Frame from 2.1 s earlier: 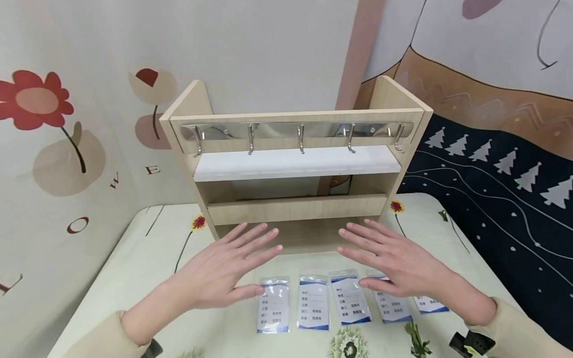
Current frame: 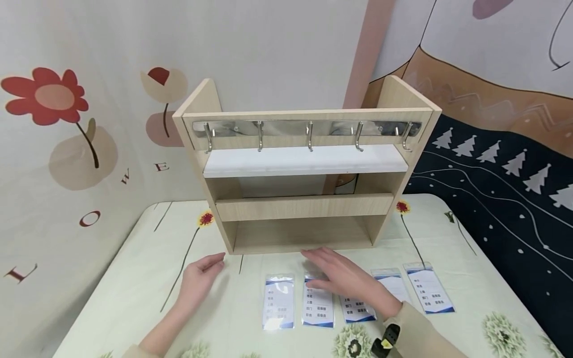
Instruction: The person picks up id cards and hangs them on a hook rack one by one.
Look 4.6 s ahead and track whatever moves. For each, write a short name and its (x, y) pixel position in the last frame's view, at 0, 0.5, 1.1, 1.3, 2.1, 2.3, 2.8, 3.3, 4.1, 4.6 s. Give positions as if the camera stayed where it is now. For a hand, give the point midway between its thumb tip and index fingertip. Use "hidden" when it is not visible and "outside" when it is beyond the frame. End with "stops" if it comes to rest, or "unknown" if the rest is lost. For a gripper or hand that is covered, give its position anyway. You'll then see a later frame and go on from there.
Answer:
blue and white ID card in clear sleeve: (278, 301) (278, 301) (278, 301) (278, 301) (278, 301) (279, 301) (279, 301) (279, 301) (280, 281) (281, 255)
left hand: (215, 259) (213, 252) (222, 244) stops
right hand: (296, 268) (285, 265) (278, 275) (278, 278) (278, 283) (278, 283) (277, 284) (278, 285) (279, 263) (279, 245)

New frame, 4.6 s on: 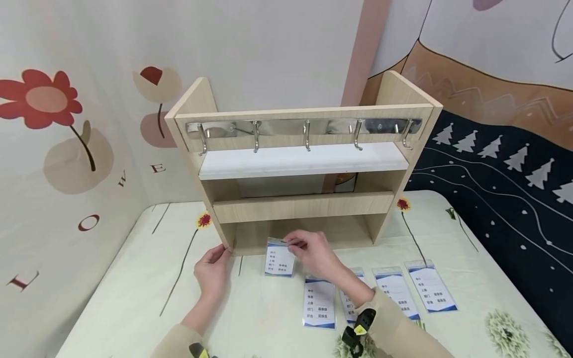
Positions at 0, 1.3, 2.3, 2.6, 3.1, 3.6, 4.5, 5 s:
blue and white ID card in clear sleeve: (280, 258) (273, 216) (260, 194) (255, 191) (236, 190) (223, 188) (206, 179) (204, 178)
right hand: (278, 246) (272, 208) (261, 183) (257, 180) (237, 173) (226, 170) (208, 162) (203, 155)

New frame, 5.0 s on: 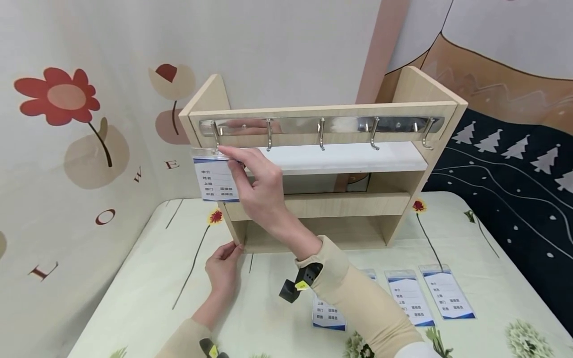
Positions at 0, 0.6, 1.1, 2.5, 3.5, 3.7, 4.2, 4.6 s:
blue and white ID card in clear sleeve: (328, 311) (328, 311) (328, 311) (328, 311) (328, 311) (328, 311) (337, 297) (334, 296)
right hand: (215, 154) (214, 152) (217, 150) (306, 223) (325, 278) (325, 281) stops

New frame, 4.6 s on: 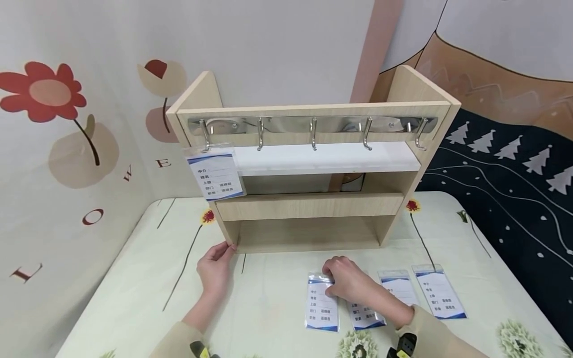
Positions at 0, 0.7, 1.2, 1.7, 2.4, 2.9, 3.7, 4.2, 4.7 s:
blue and white ID card in clear sleeve: (322, 301) (321, 302) (319, 302) (319, 303) (314, 295) (309, 281) (299, 256) (290, 243) (279, 228)
right hand: (318, 286) (318, 287) (316, 287) (315, 282) (312, 272) (308, 259) (300, 241) (296, 227) (289, 212)

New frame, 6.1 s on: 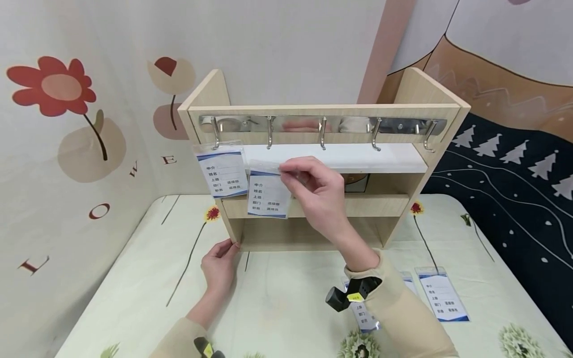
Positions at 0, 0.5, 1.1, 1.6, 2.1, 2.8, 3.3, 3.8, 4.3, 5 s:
blue and white ID card in clear sleeve: (269, 191) (264, 180) (263, 175) (263, 179) (264, 174) (270, 171) stops
right hand: (274, 174) (269, 161) (267, 154) (267, 151) (272, 152) (287, 164) (317, 208) (332, 251) (347, 273) (358, 274)

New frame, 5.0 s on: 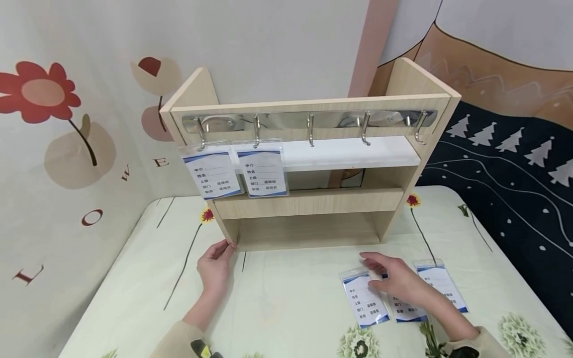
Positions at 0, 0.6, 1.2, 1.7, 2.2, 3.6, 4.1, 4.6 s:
blue and white ID card in clear sleeve: (365, 298) (365, 298) (365, 299) (365, 298) (364, 298) (358, 285) (356, 279) (354, 276)
right hand: (355, 270) (352, 274) (353, 278) (353, 277) (352, 279) (350, 264) (351, 259) (351, 255)

